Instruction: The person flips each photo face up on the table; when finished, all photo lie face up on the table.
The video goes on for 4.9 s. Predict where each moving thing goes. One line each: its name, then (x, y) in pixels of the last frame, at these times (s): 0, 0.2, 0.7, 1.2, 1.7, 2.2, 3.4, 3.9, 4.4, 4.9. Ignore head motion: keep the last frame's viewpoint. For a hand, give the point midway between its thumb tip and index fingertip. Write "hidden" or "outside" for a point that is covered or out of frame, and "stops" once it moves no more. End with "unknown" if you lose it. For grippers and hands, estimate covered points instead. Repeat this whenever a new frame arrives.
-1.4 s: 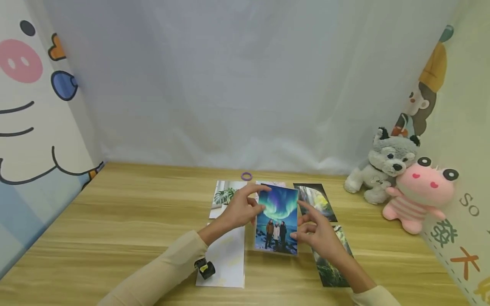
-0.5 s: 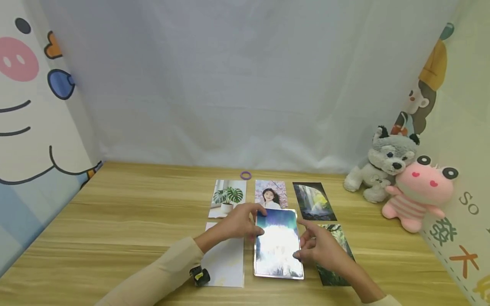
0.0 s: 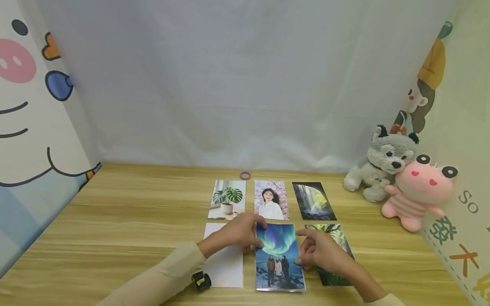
left hand: (261, 233) (261, 235) (262, 233) (263, 233) (256, 221) (232, 222) (216, 257) stops
right hand: (288, 241) (288, 243) (287, 244) (288, 245) (283, 229) (269, 220) (235, 226) (233, 226) (233, 221) (232, 219)

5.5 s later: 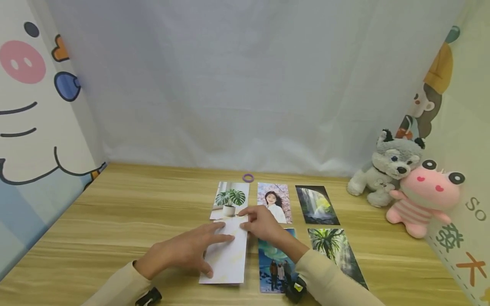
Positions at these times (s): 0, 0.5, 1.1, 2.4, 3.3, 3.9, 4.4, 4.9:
parrot photo with white back: (225, 249) (235, 229) (239, 216) (238, 216) (236, 210) (235, 201) (238, 202) (238, 208)
left hand: (222, 250) (237, 234) (242, 233) (237, 211) (230, 200) (226, 192) (227, 190) (221, 181)
right hand: (236, 216) (246, 199) (252, 190) (250, 186) (253, 187) (253, 189) stops

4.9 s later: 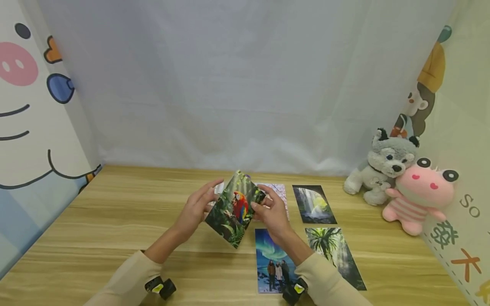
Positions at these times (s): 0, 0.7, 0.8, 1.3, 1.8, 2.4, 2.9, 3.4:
parrot photo with white back: (235, 208) (233, 222) (232, 224) (232, 227) (230, 222) (229, 237) (227, 252) (221, 257)
left hand: (218, 182) (226, 188) (227, 190) (228, 197) (223, 194) (222, 207) (221, 223) (217, 229)
right hand: (251, 192) (245, 195) (244, 196) (243, 198) (242, 207) (240, 222) (238, 233) (232, 240)

